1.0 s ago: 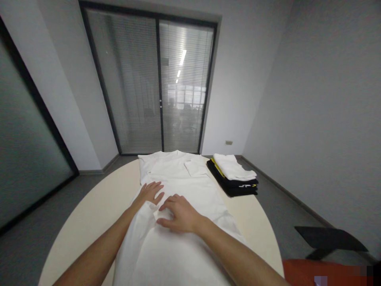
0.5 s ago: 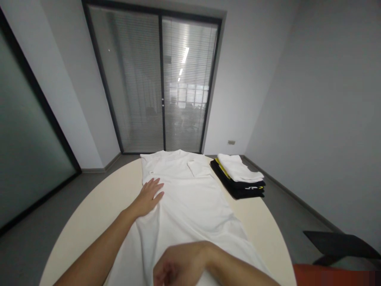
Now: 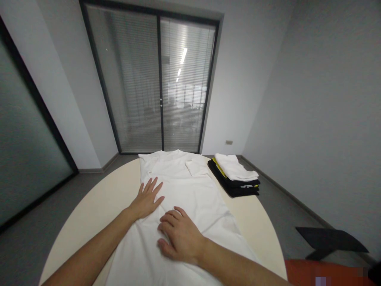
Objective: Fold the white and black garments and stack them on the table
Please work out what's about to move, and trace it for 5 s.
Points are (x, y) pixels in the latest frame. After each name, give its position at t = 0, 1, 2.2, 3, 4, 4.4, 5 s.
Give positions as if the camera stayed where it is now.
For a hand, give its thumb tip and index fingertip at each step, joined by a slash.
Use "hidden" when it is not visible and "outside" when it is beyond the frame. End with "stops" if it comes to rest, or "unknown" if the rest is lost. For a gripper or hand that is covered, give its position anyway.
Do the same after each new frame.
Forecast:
white T-shirt: (182, 211) (175, 217) (172, 207) (174, 206) (175, 210) stops
left hand: (162, 197)/(162, 184) (169, 197)/(167, 184) (172, 193)/(170, 183) (174, 194)/(172, 183) (169, 190)/(164, 180) (164, 188)/(163, 180) (156, 187)/(153, 179)
right hand: (159, 245)/(158, 233) (173, 235)/(172, 207) (203, 159)/(204, 160) (192, 172)/(195, 168) (183, 176)/(190, 174) (185, 177)/(190, 171) (203, 173)/(207, 172)

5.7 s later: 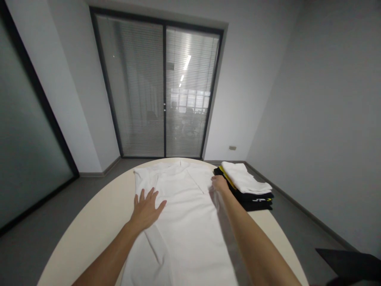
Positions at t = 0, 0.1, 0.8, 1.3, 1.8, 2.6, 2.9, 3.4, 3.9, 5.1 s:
white T-shirt: (180, 222) (180, 223) (175, 224) (175, 225) (177, 225) (188, 230) (189, 232) (183, 235) (178, 235) (178, 233)
left hand: (163, 202)/(157, 192) (164, 203)/(159, 193) (163, 203)/(159, 192) (163, 204)/(159, 192) (165, 188)/(160, 183) (173, 214)/(169, 199) (175, 220)/(170, 202) unknown
right hand: (215, 183)/(212, 179) (213, 180)/(211, 175) (192, 189)/(190, 186) (182, 198)/(184, 193) (186, 195)/(188, 188) (215, 222)/(221, 215) (234, 234)/(229, 220) (212, 278)/(191, 243) (209, 218)/(215, 221) (208, 215)/(213, 220)

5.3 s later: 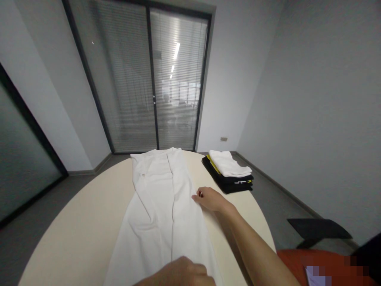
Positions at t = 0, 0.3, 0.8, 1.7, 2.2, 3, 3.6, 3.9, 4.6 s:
left hand: outside (181, 238)/(183, 234) (171, 243)/(173, 213) (166, 223)/(162, 198) (166, 223)/(162, 198) (172, 270)/(176, 263) outside outside/(195, 256) (201, 278)/(218, 268)
right hand: (194, 197)/(199, 200) (192, 196)/(195, 194) (179, 212)/(181, 200) (177, 203)/(171, 201) (173, 201)/(172, 201) (177, 206)/(174, 191) (175, 213)/(176, 189) (175, 213)/(175, 191) (177, 184)/(184, 180)

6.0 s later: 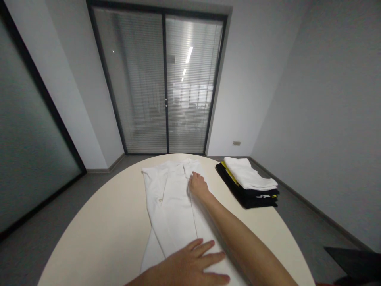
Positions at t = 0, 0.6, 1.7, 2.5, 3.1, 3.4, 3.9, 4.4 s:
white T-shirt: (183, 218) (185, 224) (174, 221) (177, 217) (180, 218) (179, 220) stops
left hand: outside/(229, 281) (153, 201)/(156, 194) (138, 186)/(136, 183) (146, 171)/(143, 171) (164, 188)/(159, 180) (165, 186)/(161, 178) (161, 189)/(163, 185) (136, 180)/(133, 172)
right hand: (191, 179)/(192, 175) (190, 186)/(193, 180) (194, 185)/(198, 177) (196, 182)/(200, 176) stops

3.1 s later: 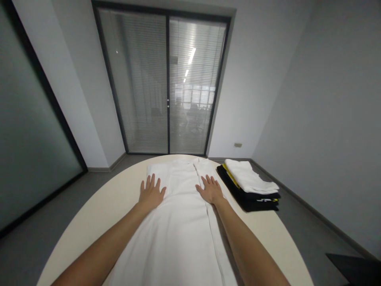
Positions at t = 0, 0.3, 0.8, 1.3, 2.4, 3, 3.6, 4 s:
left hand: (164, 188)/(159, 180) (165, 186)/(161, 178) (162, 189)/(163, 185) (136, 180)/(133, 171) (157, 175)/(156, 177) (174, 172)/(173, 166) (168, 187)/(167, 179) (164, 191)/(162, 181)

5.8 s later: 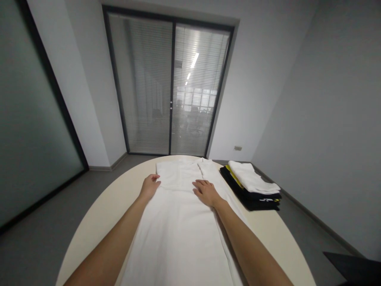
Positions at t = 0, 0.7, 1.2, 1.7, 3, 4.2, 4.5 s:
white T-shirt: (183, 219) (185, 219) (187, 218) (195, 217) (210, 224) (208, 231) (210, 234)
left hand: (159, 182)/(160, 177) (172, 181)/(166, 179) (164, 207)/(165, 199) (189, 206)/(193, 199) (204, 284)/(209, 227) (195, 277)/(208, 249) (199, 254)/(208, 235)
right hand: (195, 190)/(193, 183) (168, 173)/(173, 170) (173, 178)/(172, 178) (186, 171)/(186, 167) (201, 193)/(204, 185) (205, 211)/(196, 205) (207, 213)/(197, 208)

